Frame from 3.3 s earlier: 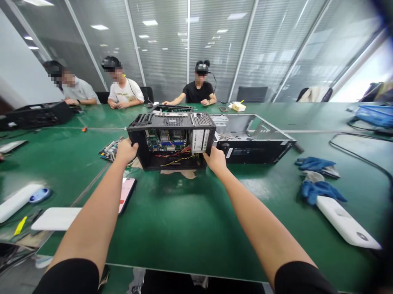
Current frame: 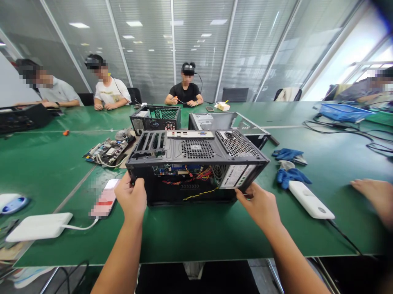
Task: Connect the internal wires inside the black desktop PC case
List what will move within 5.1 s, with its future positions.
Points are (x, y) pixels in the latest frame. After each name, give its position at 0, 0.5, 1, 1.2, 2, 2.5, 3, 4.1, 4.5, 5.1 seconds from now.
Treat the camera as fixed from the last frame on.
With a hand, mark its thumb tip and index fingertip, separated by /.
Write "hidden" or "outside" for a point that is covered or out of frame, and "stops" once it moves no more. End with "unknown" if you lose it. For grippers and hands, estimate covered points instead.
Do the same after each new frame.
yellow and black twisted wire: (201, 194) (201, 194) (201, 194) (201, 193) (192, 190) (189, 192) (189, 190) stops
left hand: (140, 182)/(142, 171) (155, 190)/(141, 183) (190, 198)/(189, 196) (190, 197)/(190, 197) (189, 191)/(190, 190) (181, 202)/(178, 188) (181, 202)/(177, 189) (182, 198)/(180, 186) (187, 185)/(186, 194) (186, 189)/(187, 190)
right hand: (237, 191)/(240, 190) (241, 196)/(246, 197) (212, 209)/(208, 203) (207, 210)/(204, 205) (195, 197)/(191, 191) (195, 192)/(191, 194) (196, 191)/(192, 193) (195, 189)/(192, 190) (198, 187)/(194, 189) (194, 191)/(191, 192)

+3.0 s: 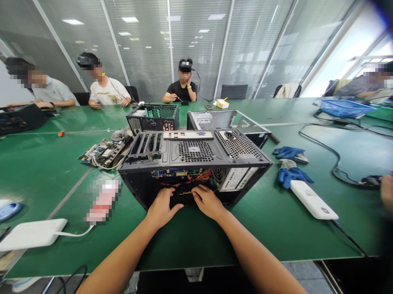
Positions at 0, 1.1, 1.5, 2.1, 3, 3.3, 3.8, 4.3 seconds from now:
left hand: (180, 204)/(175, 191) (181, 201)/(178, 188) (186, 186)/(185, 196) (185, 191)/(186, 192) (183, 188)/(181, 195) stops

